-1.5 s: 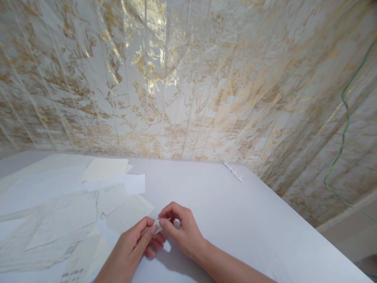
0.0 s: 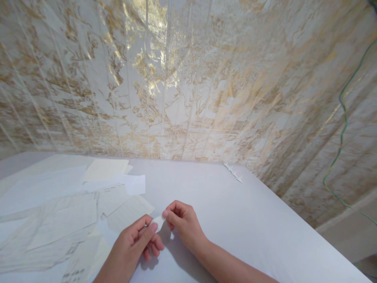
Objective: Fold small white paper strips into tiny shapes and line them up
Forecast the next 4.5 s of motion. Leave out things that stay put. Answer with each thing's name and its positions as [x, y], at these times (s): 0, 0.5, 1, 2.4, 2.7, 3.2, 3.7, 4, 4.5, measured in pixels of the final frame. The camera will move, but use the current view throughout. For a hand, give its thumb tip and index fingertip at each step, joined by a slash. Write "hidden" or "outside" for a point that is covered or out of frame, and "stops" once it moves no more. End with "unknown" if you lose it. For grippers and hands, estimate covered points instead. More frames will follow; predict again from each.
small folded white paper piece: [158, 222] [156, 225] [157, 224] [155, 228] stops
left hand: [161, 222]/[158, 237] [162, 223]/[162, 238] [165, 224]/[161, 241] [159, 219]/[157, 235] [159, 220]/[156, 238] [158, 224]/[157, 218] [161, 224]/[156, 232] [158, 229]/[155, 234] [156, 227]/[152, 237]
right hand: [161, 211]/[166, 219] [158, 217]/[163, 221] [160, 211]/[166, 226] [161, 228]/[158, 228] [159, 229]/[160, 232] [161, 222]/[160, 227] stops

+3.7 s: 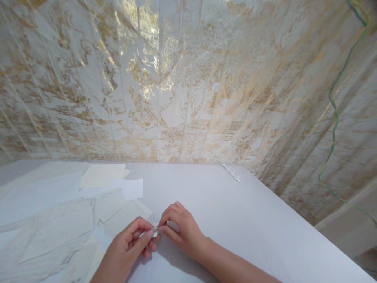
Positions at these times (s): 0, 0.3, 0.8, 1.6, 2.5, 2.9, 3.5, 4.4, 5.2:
left hand: [158, 229]/[154, 237] [156, 233]/[153, 239] [153, 232]/[149, 243] [156, 233]/[153, 242] [152, 229]/[147, 236] [152, 230]/[147, 240] [158, 231]/[152, 243] [156, 234]/[149, 245] [154, 229]/[149, 238]

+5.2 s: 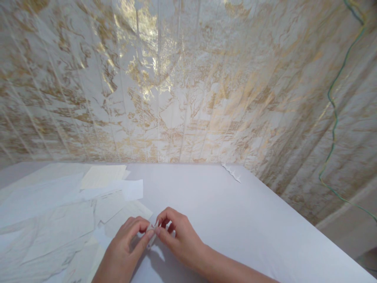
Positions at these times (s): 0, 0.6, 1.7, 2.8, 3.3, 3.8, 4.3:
small folded white paper piece: [152, 233] [153, 232] [153, 236] [157, 225] [160, 225] [163, 223] [157, 228]
left hand: [154, 229]/[149, 239] [154, 230]/[149, 241] [152, 230]/[150, 236] [159, 230]/[156, 245] [160, 232]/[155, 249] [161, 235]/[155, 252] [154, 225]/[152, 230]
right hand: [156, 232]/[156, 232] [157, 233]/[158, 234] [154, 231]/[155, 236] [155, 226]/[162, 232] [159, 220]/[164, 229] [163, 216]/[166, 224] [157, 221]/[160, 224]

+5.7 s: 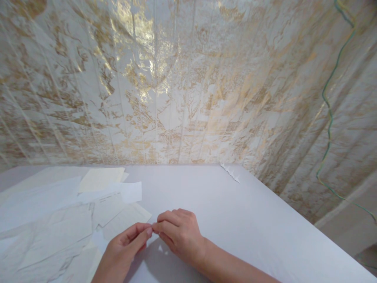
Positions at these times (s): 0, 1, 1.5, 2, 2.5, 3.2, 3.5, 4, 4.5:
left hand: [155, 227]/[153, 238] [154, 233]/[151, 241] [149, 227]/[144, 240] [153, 223]/[147, 240] [150, 221]/[142, 240] [151, 226]/[146, 242] [155, 229]/[146, 242] [153, 230]/[150, 232] [153, 228]/[146, 237]
right hand: [155, 230]/[154, 232] [155, 228]/[158, 233] [154, 224]/[156, 229] [156, 224]/[157, 221] [159, 237]/[151, 236] [157, 228]/[160, 230] [158, 229]/[163, 228] [155, 229]/[158, 231] [151, 232]/[162, 230]

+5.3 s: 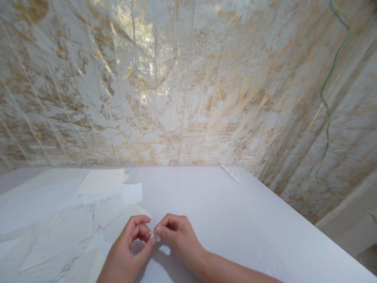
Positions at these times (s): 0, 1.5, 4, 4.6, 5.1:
small folded white paper piece: [154, 235] [153, 236] [243, 185] stops
left hand: [155, 234]/[147, 224] [157, 238]/[150, 250] [149, 252]/[156, 243] [111, 227]/[108, 210] [111, 221]/[109, 206]
right hand: [153, 229]/[159, 238] [157, 225]/[159, 238] [200, 187]/[195, 182] [165, 221]/[155, 220] [167, 220]/[156, 216]

